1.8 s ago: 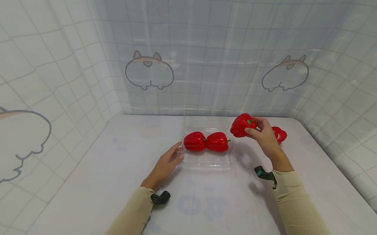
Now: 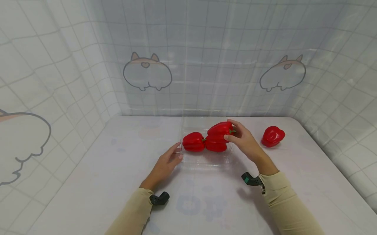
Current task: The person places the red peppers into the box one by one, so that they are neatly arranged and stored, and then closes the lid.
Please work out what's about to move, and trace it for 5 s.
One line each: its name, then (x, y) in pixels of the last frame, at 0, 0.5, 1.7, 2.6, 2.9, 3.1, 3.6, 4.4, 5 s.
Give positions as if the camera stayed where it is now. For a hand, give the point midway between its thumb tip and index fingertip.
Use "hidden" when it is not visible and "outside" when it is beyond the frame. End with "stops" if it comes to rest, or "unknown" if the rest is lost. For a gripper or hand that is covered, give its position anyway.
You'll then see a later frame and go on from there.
red bell pepper: (220, 131) (214, 137) (201, 149) (196, 153) stops
right hand: (221, 129) (215, 135) (201, 149) (196, 152) (196, 152) (196, 152) stops

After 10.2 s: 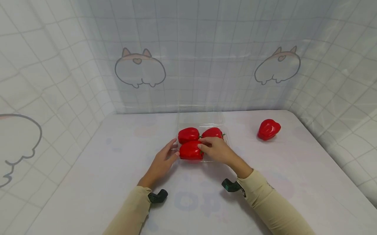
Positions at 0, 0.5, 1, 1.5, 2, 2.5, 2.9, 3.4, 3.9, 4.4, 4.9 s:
right hand: (193, 145) (194, 146) (194, 146) (195, 145) (194, 145) (200, 140) (219, 128) (243, 120) (264, 117) (276, 118) (270, 124)

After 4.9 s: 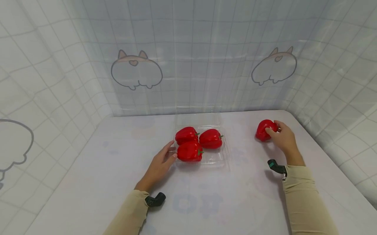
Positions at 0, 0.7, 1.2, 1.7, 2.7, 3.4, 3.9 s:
red bell pepper: (266, 130) (266, 129) (255, 130) (248, 129) (231, 133) (224, 136) (221, 139)
right hand: (268, 124) (270, 125) (259, 127) (251, 127) (231, 129) (223, 131) (220, 136)

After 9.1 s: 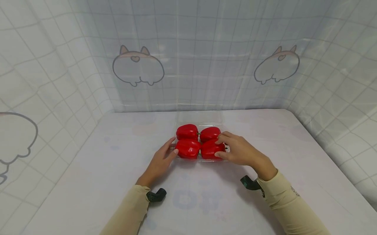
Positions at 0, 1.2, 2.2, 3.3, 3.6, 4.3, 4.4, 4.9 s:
right hand: (211, 152) (213, 154) (212, 148) (187, 147) stops

